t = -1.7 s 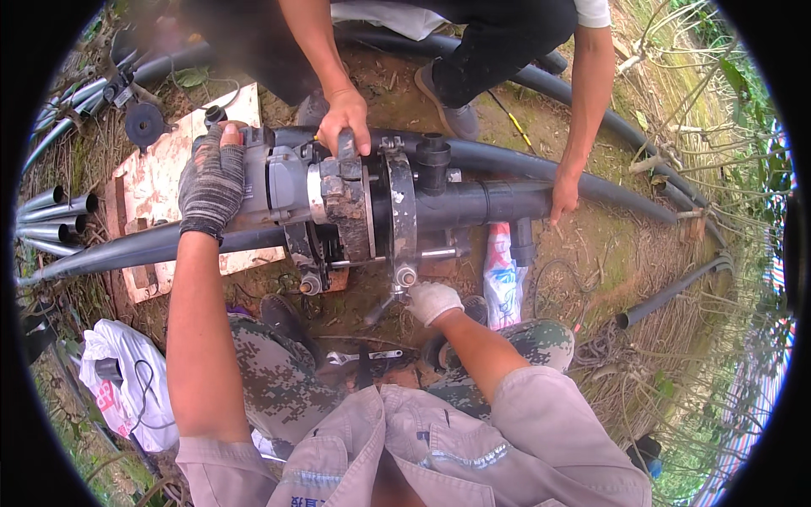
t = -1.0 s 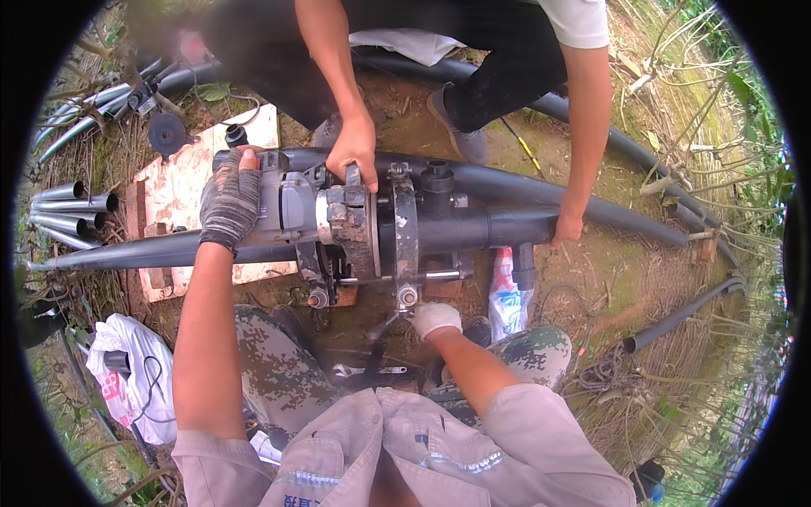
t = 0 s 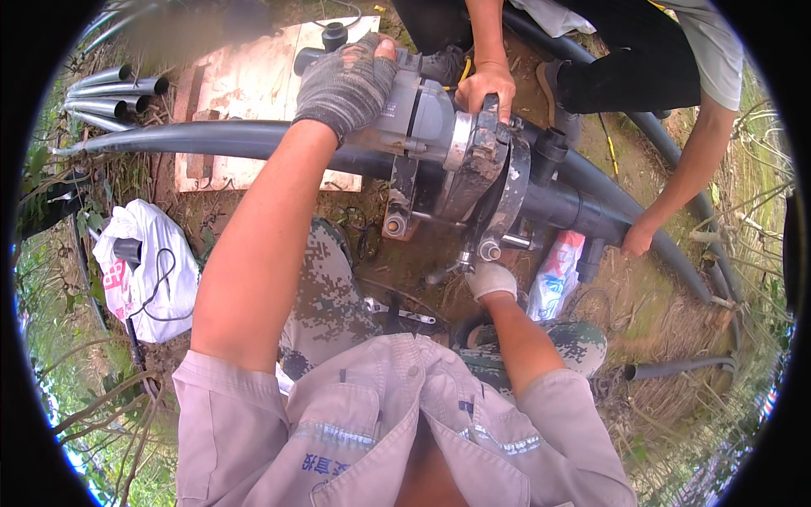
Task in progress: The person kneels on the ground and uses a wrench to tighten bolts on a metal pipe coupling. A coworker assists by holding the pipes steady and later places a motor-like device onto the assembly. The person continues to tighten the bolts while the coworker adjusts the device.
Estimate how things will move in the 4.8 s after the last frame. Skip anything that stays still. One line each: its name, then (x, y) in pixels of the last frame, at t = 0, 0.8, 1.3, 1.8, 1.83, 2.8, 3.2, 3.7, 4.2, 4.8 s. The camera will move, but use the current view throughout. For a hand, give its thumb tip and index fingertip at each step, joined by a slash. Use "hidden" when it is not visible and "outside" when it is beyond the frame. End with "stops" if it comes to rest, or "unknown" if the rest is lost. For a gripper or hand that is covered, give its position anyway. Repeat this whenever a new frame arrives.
three-spoke metal crank handle: (463, 264) (475, 270) (475, 278) (475, 274) (475, 275) (474, 274) (472, 274) (460, 277) (455, 270) (468, 263)
gray electric pipe facing tool: (446, 131) (458, 132) (461, 137) (463, 138) (462, 139) (466, 136) (465, 137) (444, 135) (436, 136) (460, 128)
right hand: (471, 274)/(480, 273) (473, 280)/(483, 278) (475, 284)/(481, 278) (472, 279)/(480, 274) (472, 279)/(479, 274) (471, 276)/(476, 267) (466, 278)/(470, 269) (455, 275)/(457, 271) (451, 270)/(451, 268) (462, 272)/(462, 268)

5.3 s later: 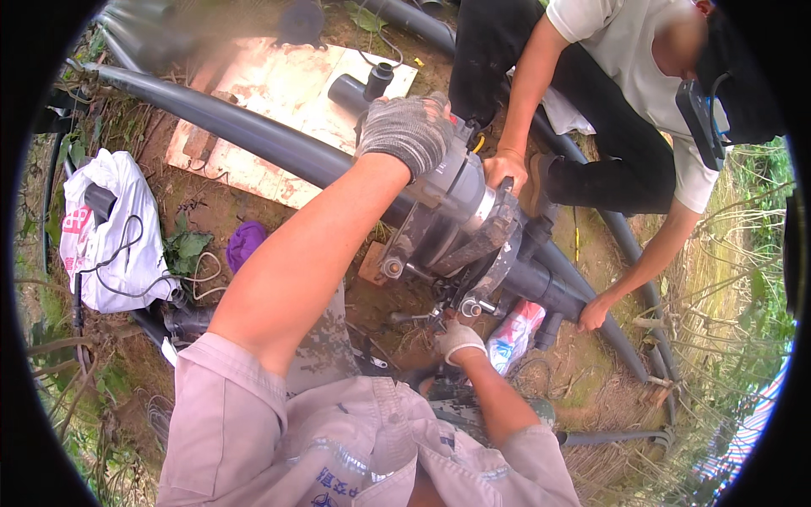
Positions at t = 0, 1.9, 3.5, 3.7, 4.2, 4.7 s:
gray electric pipe facing tool: (469, 196) (606, 267) stops
left hand: (446, 109)/(433, 114) (348, 98)/(346, 83) (426, 268)/(405, 231) (431, 253)/(420, 227) (474, 258)/(460, 241) (411, 269)/(401, 269)
right hand: (437, 335)/(448, 330) (372, 384)/(381, 369) (375, 399)/(381, 382) stops

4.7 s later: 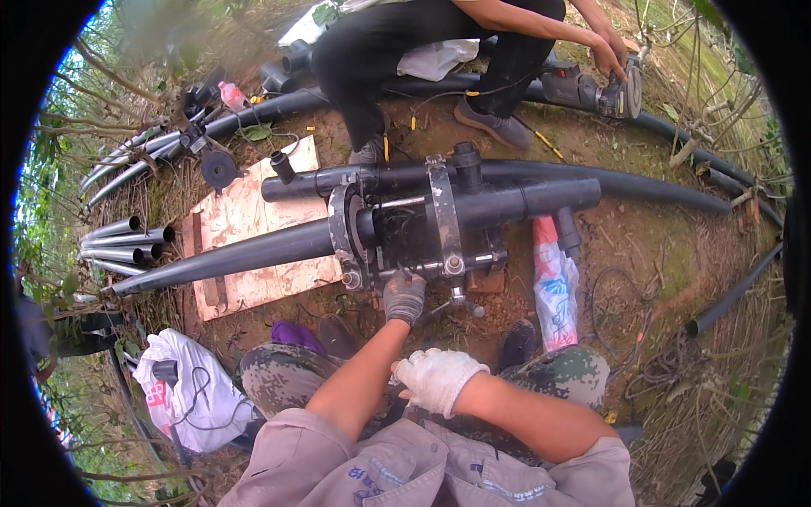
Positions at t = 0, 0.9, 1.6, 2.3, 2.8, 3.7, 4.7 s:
three-spoke metal crank handle: (457, 299) (425, 296) (427, 318) (441, 292) (432, 308) (428, 320) (429, 315)
left hand: (402, 278)/(395, 283) (437, 431)/(443, 417) (427, 400)/(432, 361) (338, 200)/(337, 195) (333, 202)/(334, 196) (333, 197)/(335, 190) (337, 192)/(339, 187)
right hand: (399, 400)/(400, 381) (429, 307)/(431, 284) (690, 355)/(699, 344) (483, 330)/(486, 301) (403, 330)/(405, 334) (459, 319)/(446, 329) (441, 318)/(438, 326)

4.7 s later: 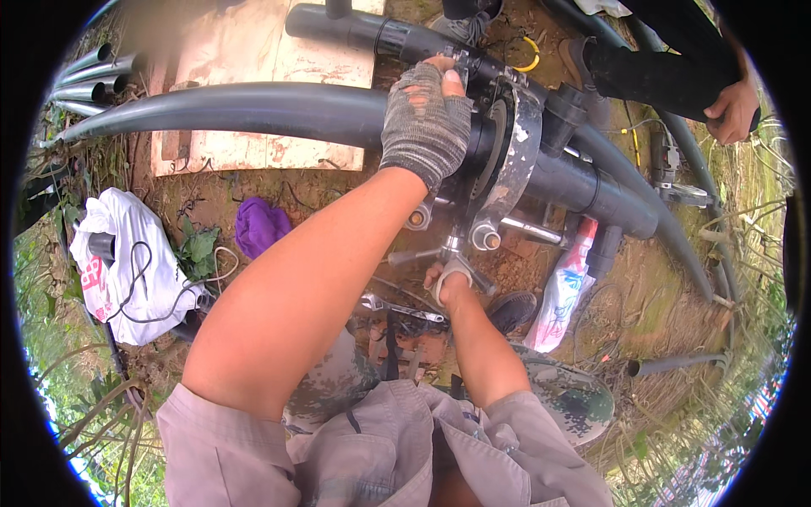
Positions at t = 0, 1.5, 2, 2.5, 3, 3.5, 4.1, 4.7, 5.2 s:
three-spoke metal crank handle: (450, 252) (429, 299) (429, 299) (429, 299) (429, 299) (429, 299) (432, 255) (446, 250) (459, 261)
left hand: (451, 75)/(447, 66) (434, 226)/(418, 213) (492, 396)/(475, 379) outside (506, 489)/(508, 450) (486, 435)/(479, 395) (474, 430)/(475, 416) (528, 359)/(534, 299) (454, 181)/(442, 162)
right hand: (450, 250)/(443, 258) (568, 312)/(565, 302) (513, 335)/(523, 297) (581, 478)/(566, 465) (656, 448)/(646, 445) (638, 353)/(643, 343) (463, 265)/(480, 261) (466, 267)/(475, 264) (458, 260)/(470, 257)

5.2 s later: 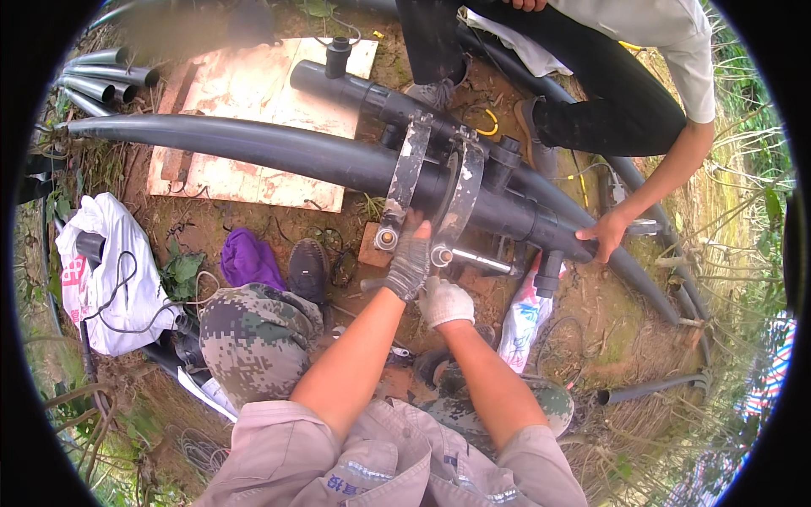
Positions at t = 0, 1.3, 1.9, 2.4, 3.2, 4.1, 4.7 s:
three-spoke metal crank handle: (423, 285) (425, 285) (426, 287) (431, 290) (420, 290) (431, 289) (420, 338)
left hand: (420, 224)/(410, 209) (430, 226)/(413, 211) (423, 232)/(413, 212) (430, 310)/(423, 280) (404, 224)/(391, 214) (422, 260)/(406, 242) (338, 142)/(331, 126)
right hand: (423, 294)/(434, 292) (422, 294)/(433, 292) (422, 289)/(432, 284) (428, 284)/(443, 281) (382, 289)/(392, 284) (406, 316)/(413, 297) (448, 317)/(450, 284)

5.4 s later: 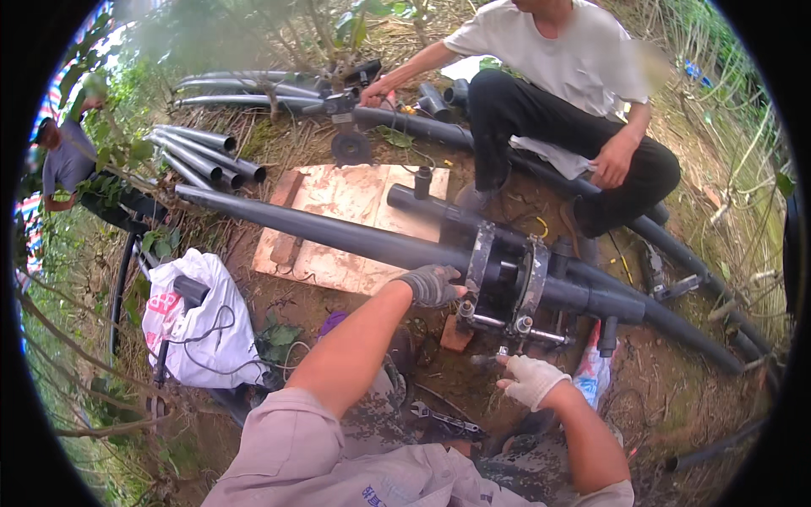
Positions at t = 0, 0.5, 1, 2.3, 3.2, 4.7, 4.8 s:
three-spoke metal crank handle: (501, 359) (511, 359) (509, 360) (502, 357) (484, 360) (480, 367) (479, 368)
left hand: (465, 292)/(454, 274) (447, 292)/(441, 281) (450, 294)/(444, 284) (473, 289)/(463, 288) (485, 329)/(464, 327) (476, 364)/(478, 366) (476, 366)/(477, 367)
right hand: (501, 384)/(503, 362) (494, 383)/(497, 367) (497, 382)/(502, 368) (464, 382)/(468, 372) (501, 373)/(507, 368) (484, 374)/(490, 374) (483, 375)/(489, 375)

